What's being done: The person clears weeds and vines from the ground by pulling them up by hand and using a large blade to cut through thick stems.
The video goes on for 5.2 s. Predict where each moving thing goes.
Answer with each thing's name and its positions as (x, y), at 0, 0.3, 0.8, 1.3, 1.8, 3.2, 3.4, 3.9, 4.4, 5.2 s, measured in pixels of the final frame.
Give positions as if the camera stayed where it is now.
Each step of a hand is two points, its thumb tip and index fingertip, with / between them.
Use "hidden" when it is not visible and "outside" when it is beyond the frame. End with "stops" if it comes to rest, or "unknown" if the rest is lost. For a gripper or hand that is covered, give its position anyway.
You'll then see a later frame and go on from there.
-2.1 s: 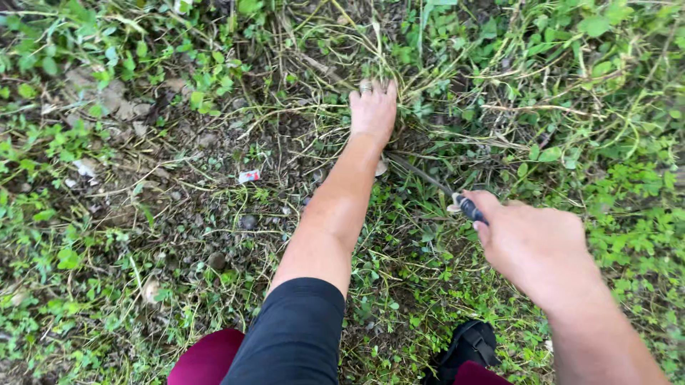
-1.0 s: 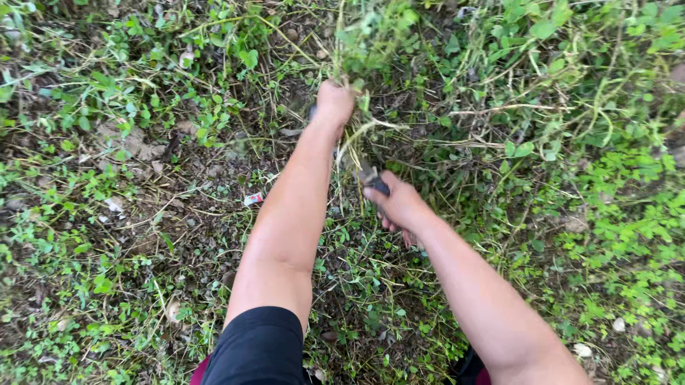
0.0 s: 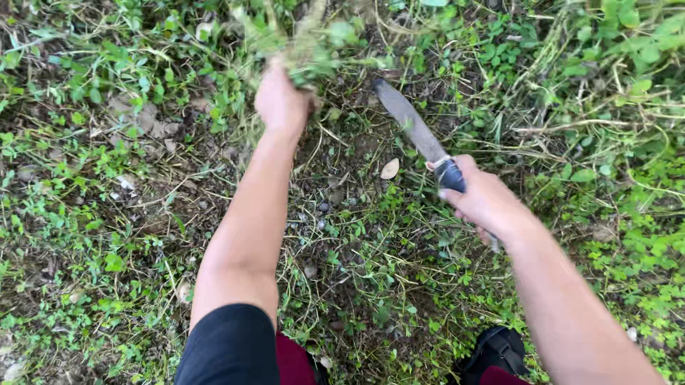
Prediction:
machete with black wrapped handle: (425, 142) (434, 128) (434, 148) (326, 105) (303, 189) (359, 174) (386, 175) (320, 204) (326, 193) (363, 140)
bunch of green weeds and vines: (294, 62) (348, 57) (212, 99) (206, 115) (207, 99) (289, 115) (324, 133) (242, 109) (59, 136) (198, 113)
left hand: (296, 82)/(287, 59) (329, 61)/(330, 32) (227, 100)/(237, 118) (216, 109)/(223, 115) (208, 93)/(200, 87) (282, 141)/(276, 112) (305, 146)/(303, 127) (254, 120)/(241, 106) (44, 145)/(39, 116) (201, 113)/(205, 108)
right hand: (443, 188)/(450, 165) (465, 178)/(463, 141) (452, 193)/(455, 180) (317, 146)/(326, 142) (312, 205)/(326, 199) (367, 208)/(374, 207) (392, 209)/(396, 208) (334, 227)/(341, 224) (339, 228)/(344, 222) (370, 188)/(367, 184)

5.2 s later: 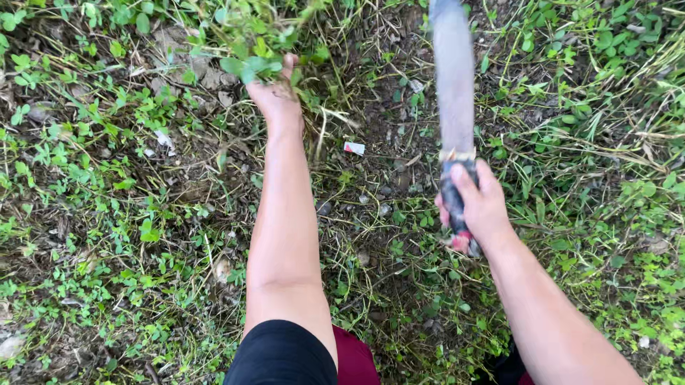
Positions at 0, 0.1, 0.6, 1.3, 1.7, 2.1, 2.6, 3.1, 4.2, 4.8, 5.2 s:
machete with black wrapped handle: (456, 118) (459, 104) (402, 164) (340, 174) (371, 125) (344, 182) (385, 213) (402, 190) (346, 202) (335, 232) (299, 204)
bunch of green weeds and vines: (265, 56) (260, 55) (294, 82) (288, 84) (103, 101) (212, 90) (302, 117) (314, 166) (243, 225) (246, 264) (264, 279)
left hand: (269, 57)/(274, 52) (251, 61)/(256, 49) (293, 103)/(283, 83) (284, 99)/(267, 80) (118, 119)/(67, 101) (202, 123)/(187, 97) (279, 140)/(278, 122) (313, 183)/(307, 175) (267, 219)/(252, 218) (273, 256)/(262, 254) (281, 266)/(271, 264)
right hand: (455, 171)/(446, 166) (453, 153)/(445, 147) (405, 205)/(409, 199) (352, 207)/(355, 197) (368, 180)/(373, 175) (362, 224)/(366, 218) (404, 246)/(406, 239) (413, 222)/(416, 219) (366, 237)/(371, 226) (375, 258)/(379, 239) (335, 246)/(340, 222)

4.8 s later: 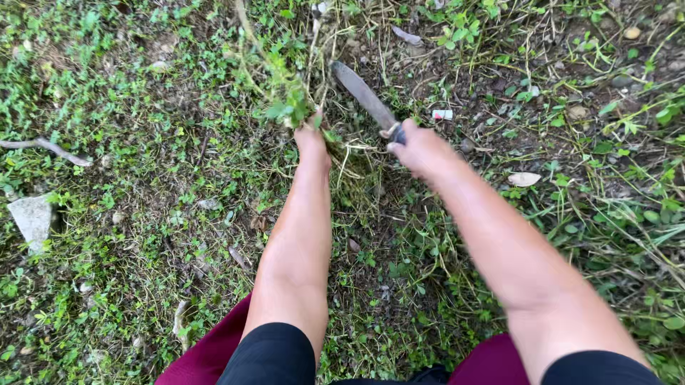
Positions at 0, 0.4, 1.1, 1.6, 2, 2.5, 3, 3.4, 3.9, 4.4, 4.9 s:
machete with black wrapped handle: (377, 109) (368, 65) (482, 146) (480, 145) (448, 165) (485, 143) (422, 163) (431, 164) (473, 154) (415, 172) (457, 155)
bunch of green weeds and vines: (298, 107) (302, 124) (392, 122) (406, 106) (305, 114) (407, 97) (386, 58) (374, 60) (407, 85) (343, 56) (403, 75)
left hand: (320, 115)/(312, 113) (320, 122)/(313, 121) (383, 138)/(389, 111) (402, 115)/(402, 113) (311, 135)/(305, 136) (403, 109)/(415, 93) (382, 65)/(381, 58) (372, 75)/(369, 56) (405, 92)/(406, 87) (342, 70)/(341, 60) (398, 77)/(396, 76)
right hand: (391, 150)/(404, 143) (369, 118)/(386, 108) (472, 182)/(478, 178) (475, 183)/(480, 181) (451, 195)/(456, 190) (476, 181)/(480, 179) (432, 191)/(436, 187) (437, 190)/(440, 187) (477, 187)/(479, 187) (424, 205)/(430, 204) (462, 191)/(463, 188)

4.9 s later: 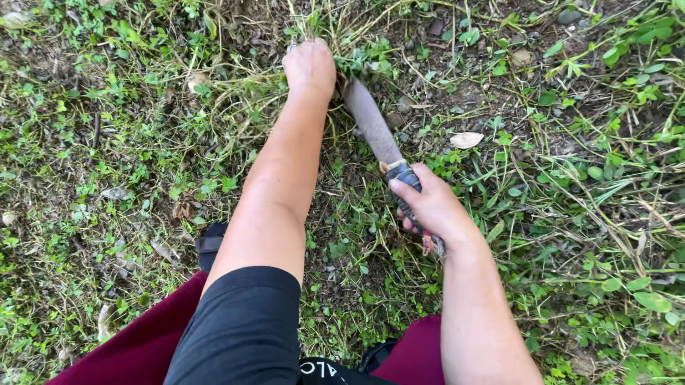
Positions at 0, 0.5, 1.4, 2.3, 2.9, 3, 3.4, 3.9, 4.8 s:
machete with black wrapped handle: (385, 148) (345, 170) (398, 142) (381, 150) (678, 180) (657, 187) (546, 157) (603, 123) (486, 112)
bunch of green weeds and vines: (326, 59) (273, 89) (291, 89) (327, 106) (348, 47) (372, 37) (425, 4) (492, 26) (424, 4)
left hand: (321, 62)/(319, 61) (283, 103)/(276, 92) (293, 92)/(304, 91) (318, 127)/(308, 100) (344, 81)/(327, 45) (372, 67)/(354, 28) (413, 34)/outside (491, 33)/(507, 19) (420, 26)/(426, 16)
right hand: (394, 186)/(396, 182) (358, 198)/(364, 191) (387, 188)/(394, 185) (385, 188)/(389, 184) (613, 212)/(616, 216) (601, 224)/(600, 225) (534, 204)/(553, 170) (610, 178)/(624, 149) (461, 152)/(484, 136)

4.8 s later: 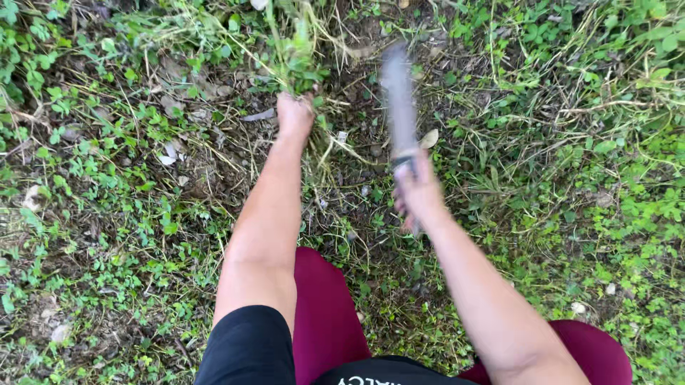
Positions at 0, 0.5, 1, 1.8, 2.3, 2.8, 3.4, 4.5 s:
machete with black wrapped handle: (402, 128) (370, 165) (394, 208) (459, 89) (505, 84) (491, 77) (441, 92) (334, 159)
bunch of green weeds and vines: (300, 75) (295, 45) (383, 72) (321, 60) (306, 68) (297, 67) (295, 49) (268, 30)
left hand: (309, 91)/(308, 81) (295, 76)/(282, 49) (363, 87)/(364, 78) (329, 84)/(328, 76) (323, 84)/(324, 81) (320, 83)/(320, 83) (311, 72)/(296, 74) (261, 43)/(245, 19)
right hand: (407, 170)/(415, 145) (381, 195)/(385, 172) (410, 247)/(413, 225) (437, 140)/(441, 137) (474, 120)/(477, 120) (449, 121)/(461, 116) (410, 142)/(416, 136) (343, 197)/(348, 187)

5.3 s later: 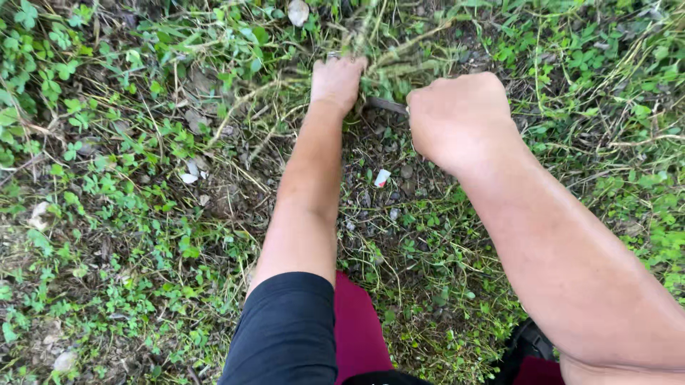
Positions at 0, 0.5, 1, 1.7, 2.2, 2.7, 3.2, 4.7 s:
machete with black wrapped handle: (394, 107) (386, 91) (387, 108) (427, 90) (429, 73) (499, 12) (391, 83) (429, 104)
bunch of green weeds and vines: (359, 64) (295, 50) (285, 45) (162, 96) (296, 44) (268, 59) (183, 81) outside
left hand: (349, 75)/(358, 69) (299, 60)/(291, 59) (277, 65)/(273, 50) (168, 113)/(152, 90) (310, 81)/(283, 55) (272, 79)/(274, 83) (187, 87)/(176, 76) (346, 4)/outside
right hand: (430, 129)/(431, 130) (428, 105)/(434, 106) (423, 138)/(425, 133) (453, 127)/(453, 120) (456, 118)/(450, 108) (477, 69)/(478, 65) (399, 135)/(401, 121) (444, 131)/(451, 124)

